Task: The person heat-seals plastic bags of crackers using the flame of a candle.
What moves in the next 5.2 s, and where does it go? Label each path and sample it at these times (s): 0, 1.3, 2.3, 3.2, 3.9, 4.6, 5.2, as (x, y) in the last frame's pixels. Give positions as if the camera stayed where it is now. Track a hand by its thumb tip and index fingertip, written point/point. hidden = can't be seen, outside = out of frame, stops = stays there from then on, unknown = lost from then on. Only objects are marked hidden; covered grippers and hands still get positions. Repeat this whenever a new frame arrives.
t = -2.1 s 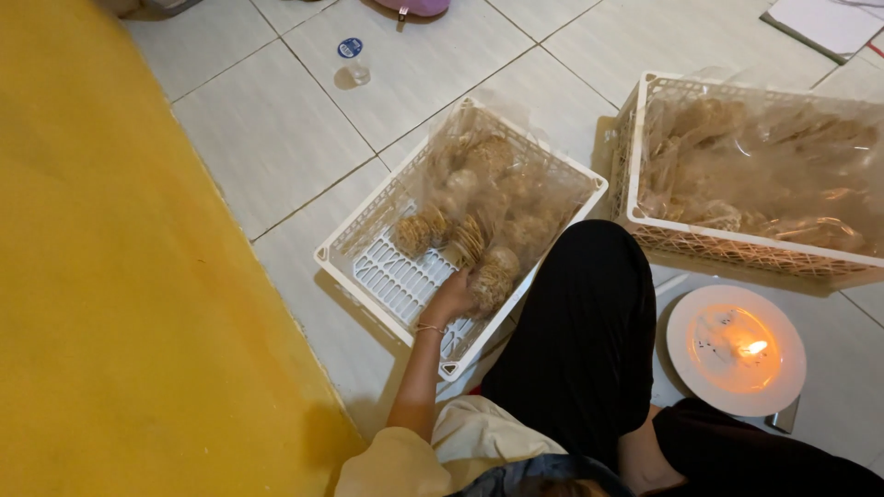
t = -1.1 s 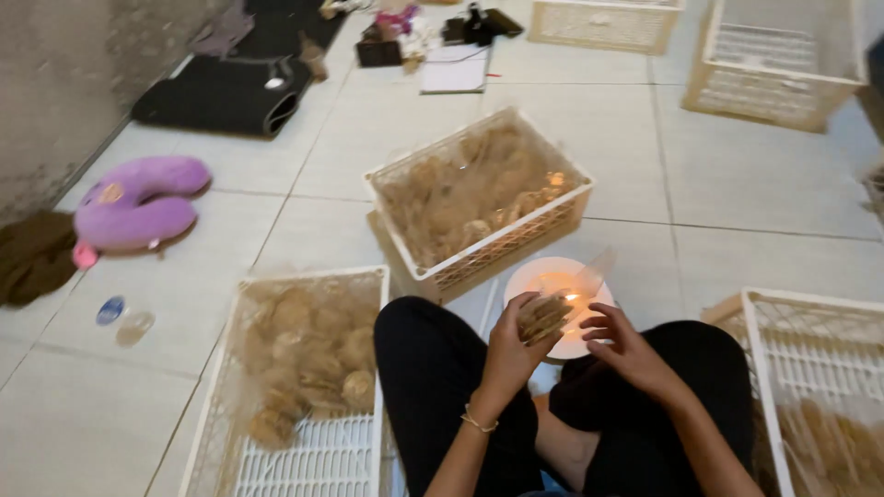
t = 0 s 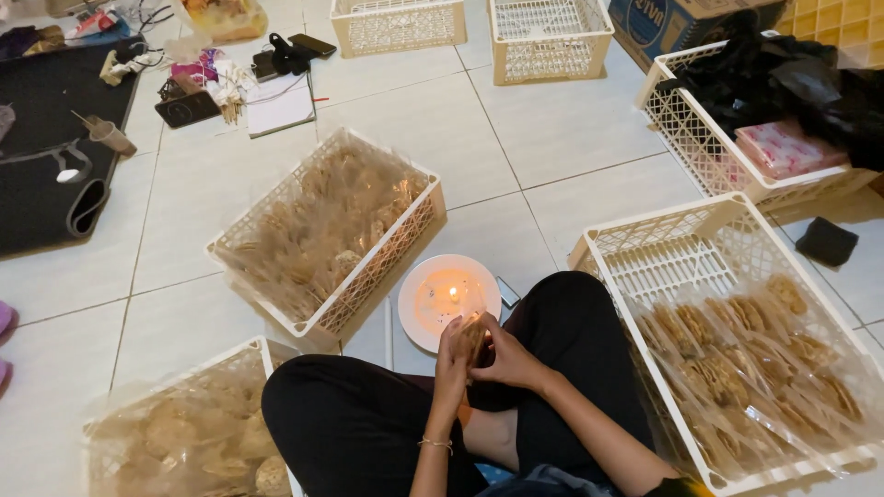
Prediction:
left hand: (467, 342)/(462, 319) (462, 338)/(464, 321) (474, 329)/(462, 319) (459, 325)/(468, 315) (466, 330)/(467, 310) (467, 330)/(458, 307) (469, 337)/(464, 314)

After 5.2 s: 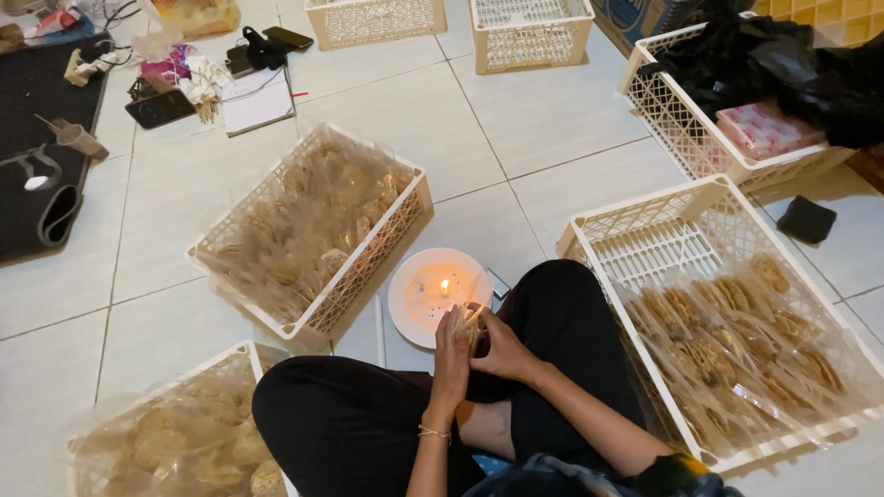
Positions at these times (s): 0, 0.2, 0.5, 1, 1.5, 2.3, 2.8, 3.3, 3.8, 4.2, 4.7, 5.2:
left hand: (460, 334)/(454, 310) (461, 332)/(454, 310) (464, 332)/(455, 309) (470, 333)/(458, 310) (472, 336)/(469, 315) (471, 338)/(458, 311) (472, 338)/(462, 318) (462, 336)/(451, 319) (459, 329)/(451, 314) (462, 330)/(449, 316) (478, 337)/(470, 330) (484, 340)/(463, 315)
right hand: (464, 359)/(467, 307) (466, 358)/(466, 312) (466, 356)/(466, 313) (468, 354)/(474, 319) (468, 355)/(468, 311) (465, 348)/(466, 324) (468, 339)/(473, 322) (467, 341)/(467, 318) (465, 343)/(470, 317) (468, 341)/(470, 312) (476, 326)/(481, 295) (487, 314)/(488, 290)

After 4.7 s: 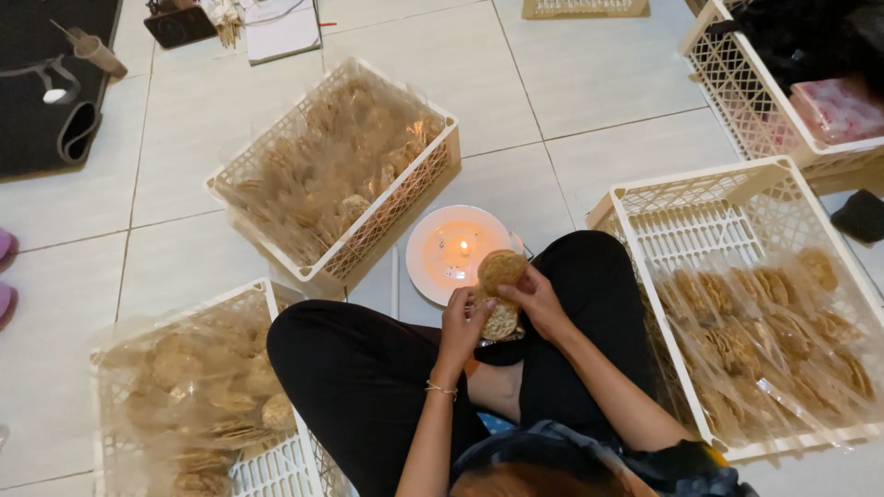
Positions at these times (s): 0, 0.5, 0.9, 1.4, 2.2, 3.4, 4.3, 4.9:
clear plastic bag of round crackers: (500, 290) (501, 289) (500, 290) (490, 299) (484, 303) (487, 315) (575, 353) (520, 341)
left hand: (494, 302)/(486, 294) (500, 306)/(480, 278) (493, 296)/(478, 279) (477, 296)/(468, 281) (464, 299)/(465, 292) (483, 318)/(485, 300) (579, 369)/(575, 336) (517, 345)/(511, 320)
right hand: (493, 291)/(502, 259) (506, 280)/(509, 256) (505, 284)/(511, 257) (499, 292)/(499, 269) (501, 281)/(501, 273) (486, 304)/(485, 304) (575, 310)/(572, 310) (530, 277)/(515, 243)

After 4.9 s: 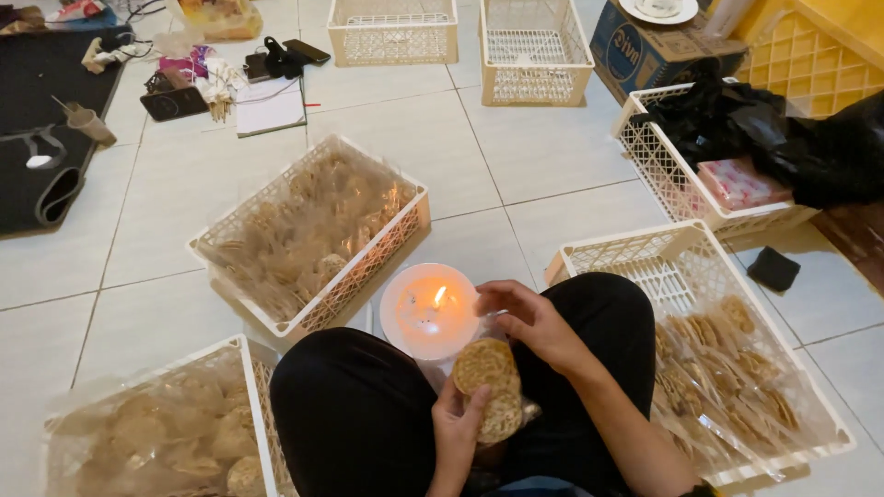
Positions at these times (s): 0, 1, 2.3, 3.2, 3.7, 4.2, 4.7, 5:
clear plastic bag of round crackers: (489, 387) (464, 344) (454, 352) (451, 350) (449, 354) (448, 355) (444, 362) (441, 361)
left hand: (486, 391)/(480, 367) (451, 344)/(454, 333) (429, 345)/(434, 343) (422, 345)/(424, 322) (423, 352)/(425, 339) (428, 354)/(421, 328) (423, 347)/(419, 332) (422, 348)/(420, 337)
right hand: (494, 323)/(481, 292) (474, 319)/(471, 317) (466, 321)/(461, 322) (473, 317)/(463, 309) (474, 326)/(461, 318) (466, 337)/(460, 320) (457, 345)/(454, 327) (458, 344)/(454, 337)

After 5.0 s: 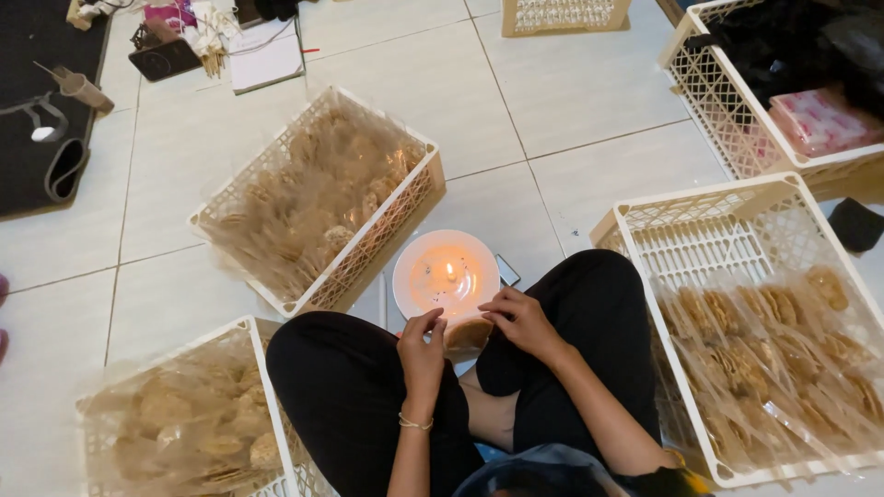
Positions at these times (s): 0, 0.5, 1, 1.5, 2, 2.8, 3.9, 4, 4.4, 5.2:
clear plastic bag of round crackers: (467, 334) (467, 333) (483, 331) stops
left hand: (446, 322)/(444, 310) (446, 316)/(445, 321) (475, 304)/(472, 309) (472, 305)/(470, 312) (471, 308)/(468, 318) (476, 306)/(475, 318) (481, 309)/(477, 319) (481, 309)/(478, 319) (477, 306)/(475, 316) (475, 304)/(473, 313)
right hand: (484, 316)/(479, 308) (487, 312)/(483, 306) (488, 312)/(485, 301) (490, 305)/(487, 300) (489, 305)/(485, 301) (492, 306)/(489, 304) (494, 305)/(493, 304) (492, 303)/(492, 303) (492, 295)/(488, 290) (488, 299)/(485, 299)

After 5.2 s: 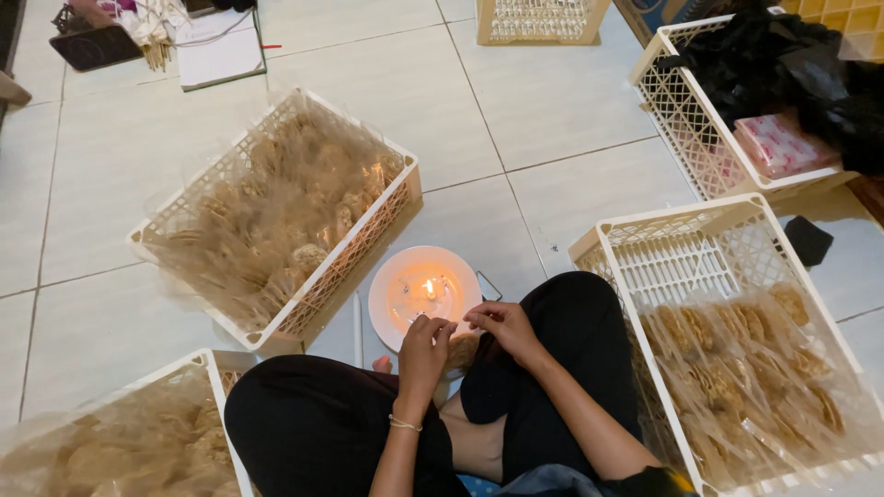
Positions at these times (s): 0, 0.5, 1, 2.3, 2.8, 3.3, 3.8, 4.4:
left hand: (453, 324)/(450, 333) (449, 324)/(447, 336) (442, 325)/(439, 330) (430, 327)/(431, 329) (429, 328)/(430, 332) (427, 326)/(427, 335) (421, 327)/(419, 335) (459, 331)/(457, 333)

